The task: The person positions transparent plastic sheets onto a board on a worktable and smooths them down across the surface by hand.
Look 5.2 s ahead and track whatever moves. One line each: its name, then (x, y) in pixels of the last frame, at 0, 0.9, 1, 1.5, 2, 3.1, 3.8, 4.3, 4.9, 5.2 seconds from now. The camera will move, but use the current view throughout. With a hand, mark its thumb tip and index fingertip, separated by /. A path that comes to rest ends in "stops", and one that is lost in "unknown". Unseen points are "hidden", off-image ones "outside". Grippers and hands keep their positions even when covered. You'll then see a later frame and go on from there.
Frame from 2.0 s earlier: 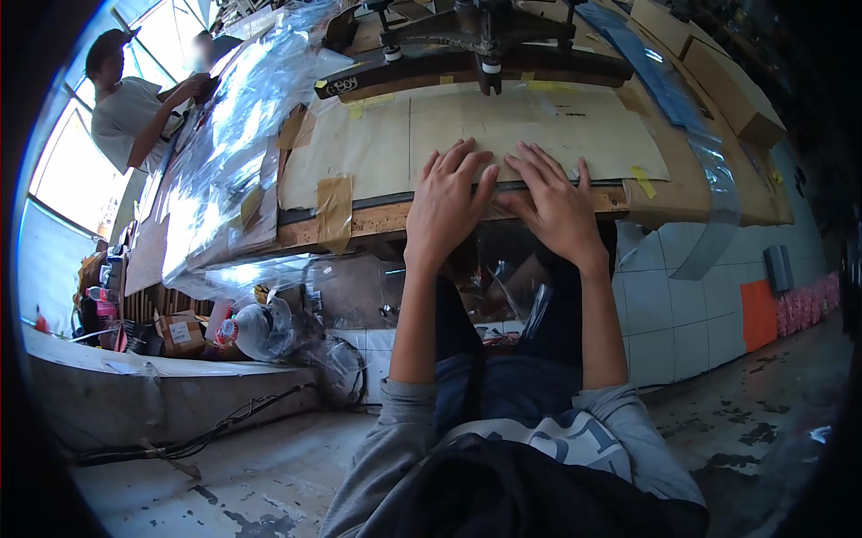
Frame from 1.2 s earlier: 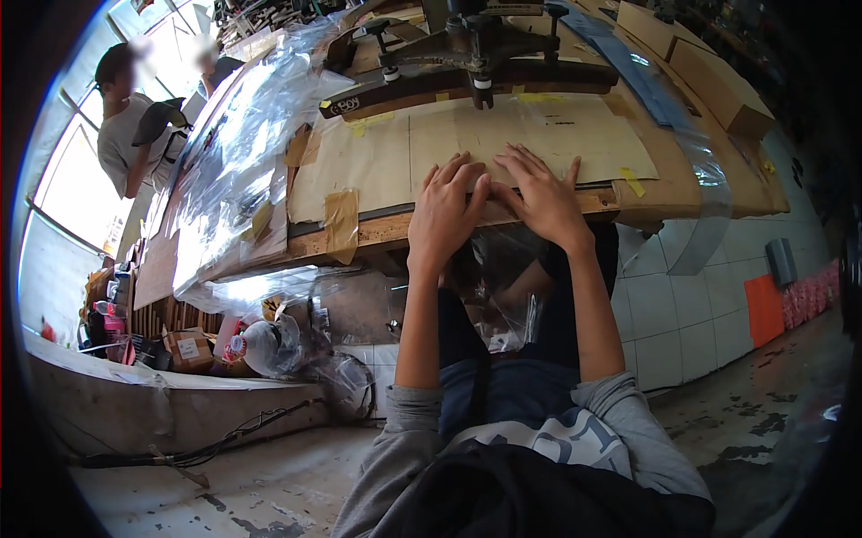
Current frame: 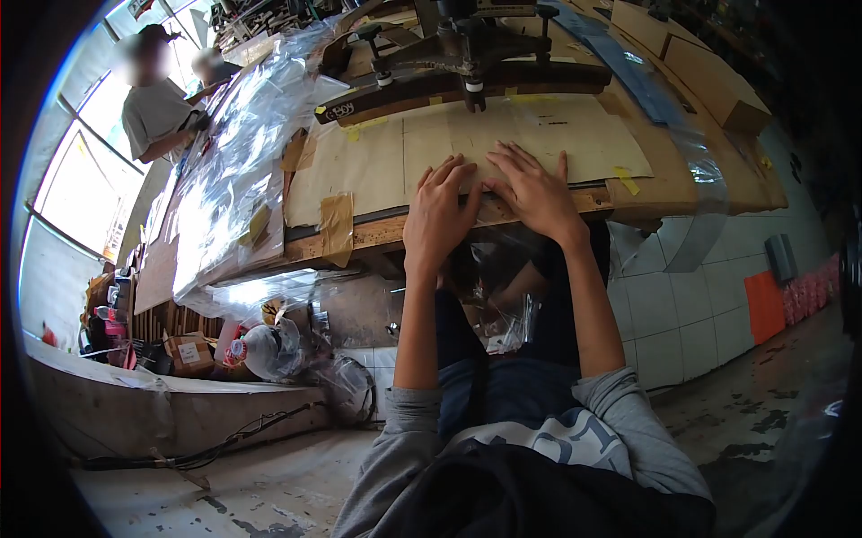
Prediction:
transparent plastic sheet: (494, 250) (491, 248) (490, 248) (491, 246) (491, 247) (492, 249) (492, 250) (495, 249) (505, 252) (513, 258)
right hand: (487, 183)/(493, 155) (489, 178)/(495, 153) (489, 176)/(497, 153) (508, 170)/(515, 165) stops

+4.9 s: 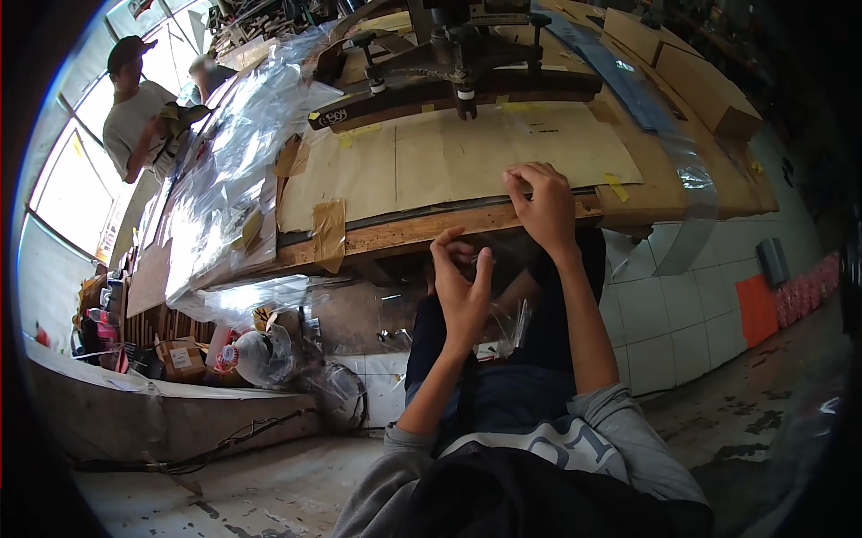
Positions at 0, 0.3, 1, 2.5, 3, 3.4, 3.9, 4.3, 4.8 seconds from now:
transparent plastic sheet: (496, 258) (503, 264) (498, 249) (495, 225) (488, 230) stops
left hand: (483, 251)/(453, 229) (492, 253)/(471, 242) (473, 272)/(476, 296) (470, 204)/(468, 183) (468, 203)/(465, 182) stops
right hand: (508, 173)/(514, 178) (518, 181)/(524, 193) (490, 152)/(489, 140) (473, 129)/(484, 130) (472, 165)/(490, 132) (473, 161)/(490, 129) stops

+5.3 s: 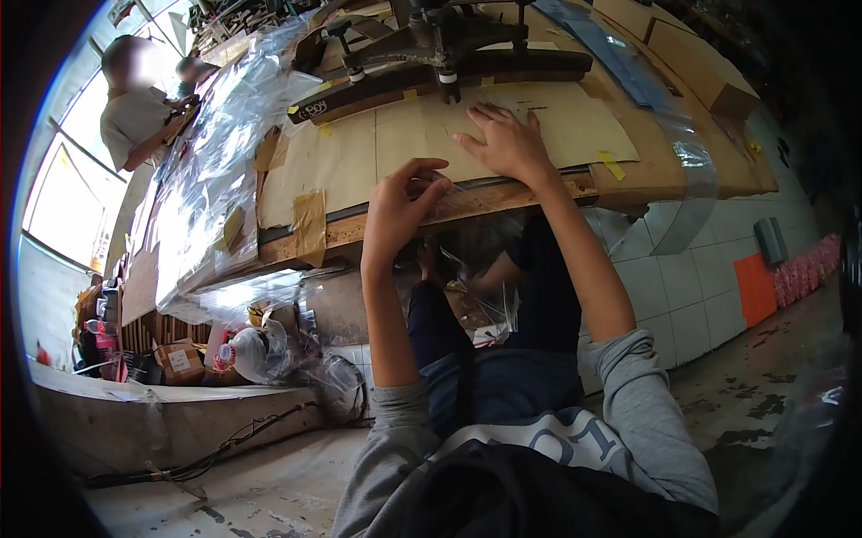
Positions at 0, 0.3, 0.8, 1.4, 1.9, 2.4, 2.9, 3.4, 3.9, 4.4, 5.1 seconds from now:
right hand: (458, 140)/(475, 108) (458, 139)/(474, 108) (458, 137)/(475, 109) (478, 120)/(489, 128) (481, 125)/(486, 126) stops

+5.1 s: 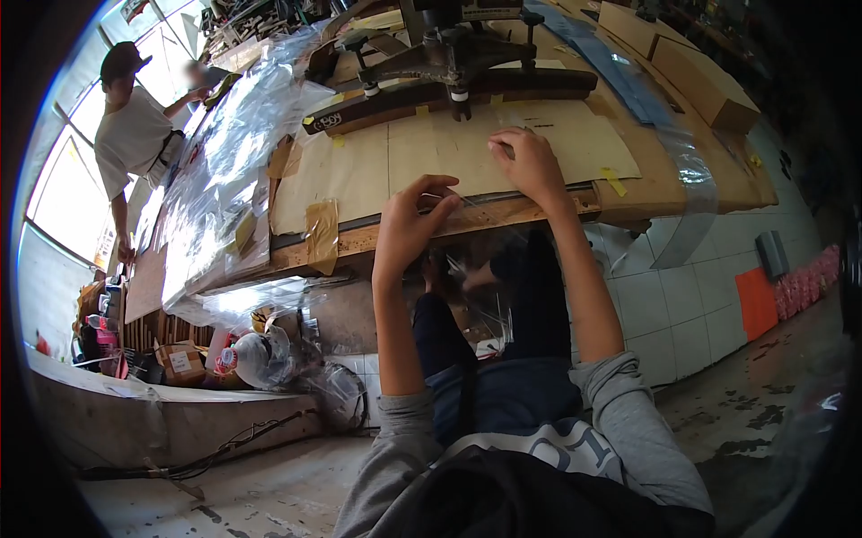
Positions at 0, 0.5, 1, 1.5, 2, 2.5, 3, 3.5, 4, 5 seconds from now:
transparent plastic sheet: (482, 226) (487, 229) (484, 229) (491, 247) (515, 253) (561, 290) (508, 361) (509, 293) (480, 240) (483, 231)
left hand: (455, 200)/(454, 183) (460, 205)/(460, 188) (442, 198)/(452, 191) (462, 303)/(456, 271) (495, 342)/(500, 335) (434, 326)/(434, 321) (559, 427)/(560, 416) (549, 343)/(567, 316) (469, 190)/(457, 164) (468, 190)/(457, 161)
right hand: (492, 144)/(494, 142) (490, 146)/(492, 145) (492, 138)/(495, 138) (480, 164)/(492, 124) (536, 136)/(541, 135) (713, 222)/(716, 222) (497, 319)/(447, 326) (498, 186)/(507, 155) (474, 183)/(484, 165) (487, 163)/(486, 142)

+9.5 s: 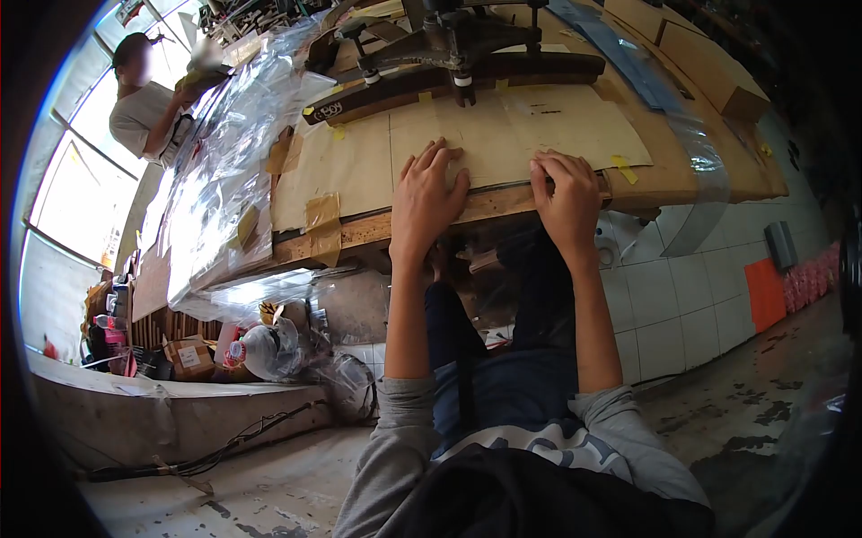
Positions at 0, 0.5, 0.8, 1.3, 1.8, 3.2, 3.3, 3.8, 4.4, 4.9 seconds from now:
left hand: (462, 171)/(454, 151) (462, 171)/(453, 152) (463, 172)/(453, 152) (462, 171)/(453, 153) (486, 225)/(490, 174) (470, 240)/(465, 231) (468, 242)/(463, 231) (469, 206)/(468, 198) (483, 182)/(466, 154) (469, 166)/(465, 140)
right hand: (536, 164)/(540, 161) (536, 167)/(539, 162) (536, 166)/(539, 162) (536, 167)/(539, 163) (534, 166)/(539, 163) (501, 127)/(494, 120) (503, 137)/(494, 132) (485, 119)/(479, 113) (493, 107)/(497, 112) (486, 132)/(489, 114)

